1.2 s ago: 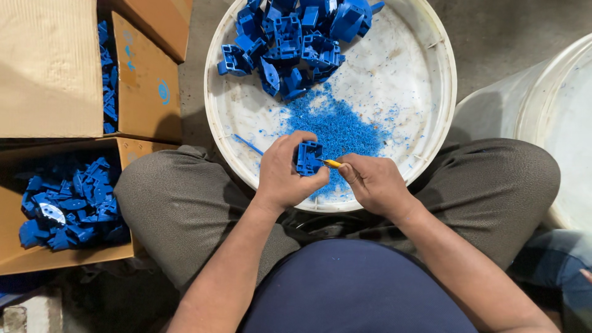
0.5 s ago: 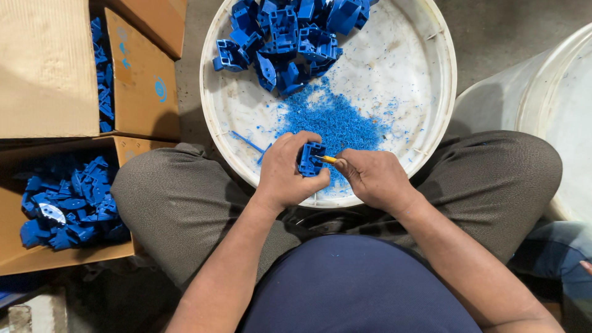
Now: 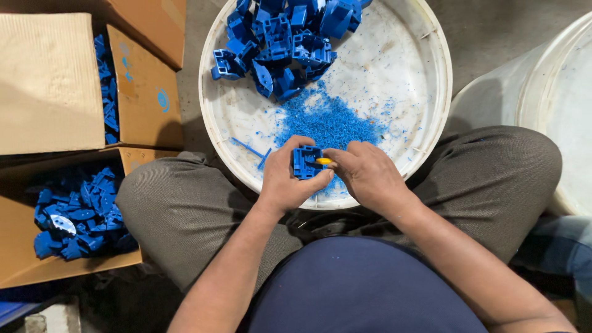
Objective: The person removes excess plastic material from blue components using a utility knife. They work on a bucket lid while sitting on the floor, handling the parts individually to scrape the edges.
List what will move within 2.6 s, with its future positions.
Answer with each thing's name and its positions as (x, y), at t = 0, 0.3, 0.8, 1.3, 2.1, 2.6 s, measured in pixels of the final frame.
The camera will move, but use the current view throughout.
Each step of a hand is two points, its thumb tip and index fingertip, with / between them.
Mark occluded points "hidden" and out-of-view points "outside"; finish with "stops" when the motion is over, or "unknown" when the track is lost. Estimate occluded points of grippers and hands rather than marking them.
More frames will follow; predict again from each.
right hand: (332, 168)/(326, 153) (332, 166)/(326, 153) (332, 161)/(336, 173) (331, 170)/(334, 172) (330, 164)/(326, 156) (328, 162)/(328, 156)

